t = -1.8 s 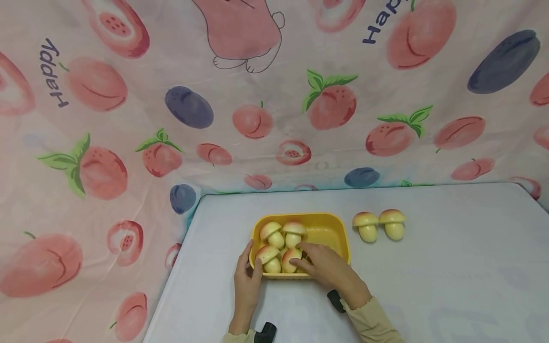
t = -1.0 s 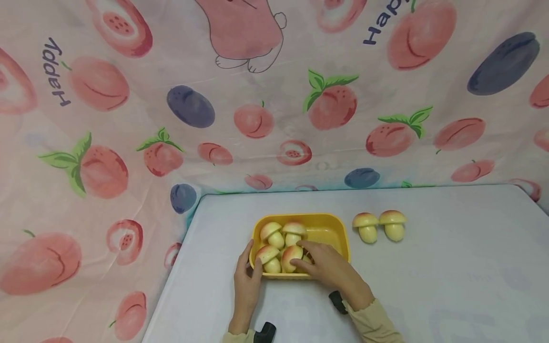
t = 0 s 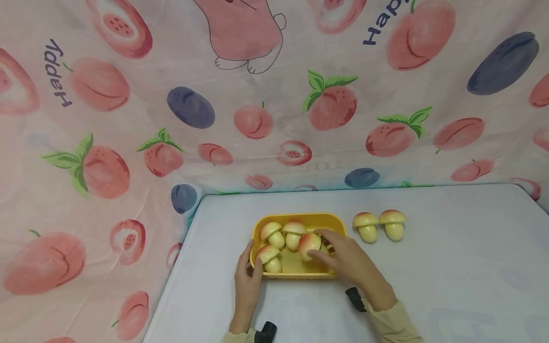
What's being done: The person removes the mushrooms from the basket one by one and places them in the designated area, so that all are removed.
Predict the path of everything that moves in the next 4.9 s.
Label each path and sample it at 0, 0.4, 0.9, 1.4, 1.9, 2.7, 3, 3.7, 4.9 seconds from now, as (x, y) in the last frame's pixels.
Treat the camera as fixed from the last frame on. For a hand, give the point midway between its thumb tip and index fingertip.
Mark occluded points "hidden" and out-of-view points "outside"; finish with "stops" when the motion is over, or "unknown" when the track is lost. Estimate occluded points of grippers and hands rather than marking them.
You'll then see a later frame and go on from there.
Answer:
yellow toy mushroom with reddish cap: (311, 246) (320, 241) (334, 236) (348, 230) (366, 226) (386, 224) (395, 223) (407, 223) (420, 218)
right hand: (311, 243) (322, 240) (337, 234) (351, 229) (369, 224) (390, 220) (400, 218) (413, 217) (425, 211)

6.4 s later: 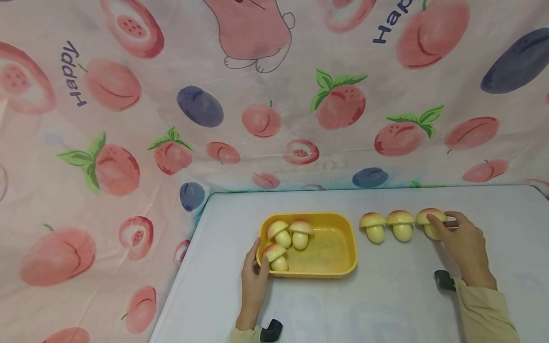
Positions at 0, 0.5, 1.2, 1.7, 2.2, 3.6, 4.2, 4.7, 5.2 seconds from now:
right hand: (438, 216) (438, 215) (443, 217) (436, 219) (420, 221) (370, 219) (348, 222) (329, 230) (313, 236)

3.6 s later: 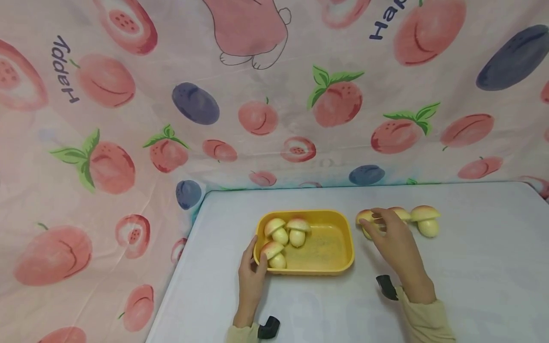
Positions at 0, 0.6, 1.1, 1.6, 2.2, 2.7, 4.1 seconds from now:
right hand: (366, 216) (344, 219) (326, 227) (310, 233) (298, 239) (286, 244) (273, 247)

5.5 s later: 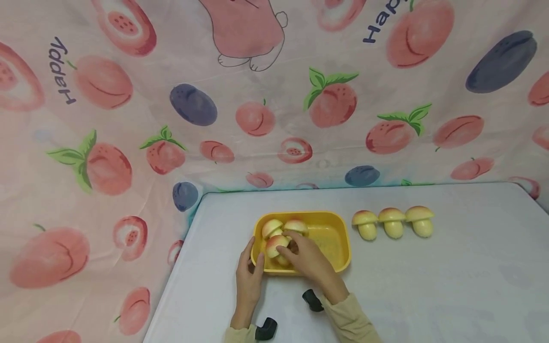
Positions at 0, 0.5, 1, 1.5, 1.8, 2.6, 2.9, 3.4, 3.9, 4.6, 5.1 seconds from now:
yellow toy mushroom with reddish cap: (278, 249) (288, 243) (301, 239) (311, 239) (315, 238) (329, 235) (333, 234) (340, 234) (347, 234) (359, 236) (366, 239)
right hand: (280, 240) (291, 237) (304, 233) (314, 232) (318, 233) (333, 227) (337, 227) (343, 226) (352, 226) (364, 228) (371, 230)

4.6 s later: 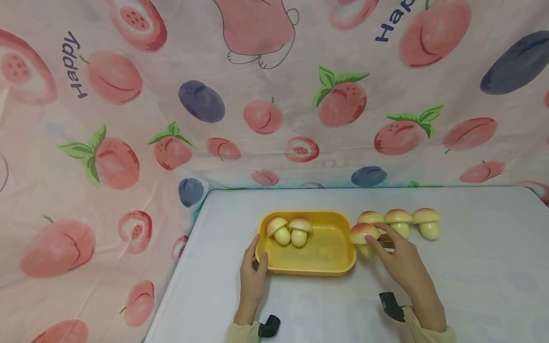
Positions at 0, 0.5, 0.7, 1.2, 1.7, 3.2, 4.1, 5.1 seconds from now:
yellow toy mushroom with reddish cap: (365, 237) (371, 241) (374, 243) (381, 249) (386, 252) (385, 258) stops
right hand: (370, 230) (377, 232) (380, 234) (387, 239) (390, 242) (395, 243) (376, 234) (343, 229)

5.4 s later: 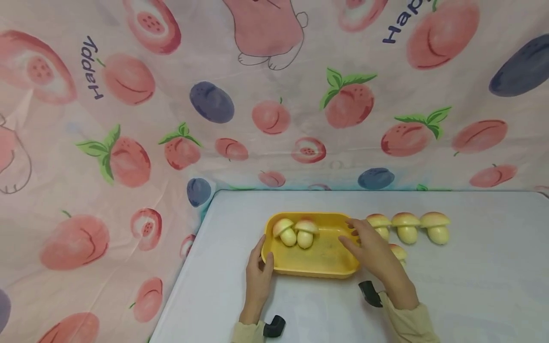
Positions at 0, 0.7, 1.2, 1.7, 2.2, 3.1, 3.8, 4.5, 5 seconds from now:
right hand: (343, 230) (330, 230) (323, 228) (319, 226) (312, 225) (308, 226) stops

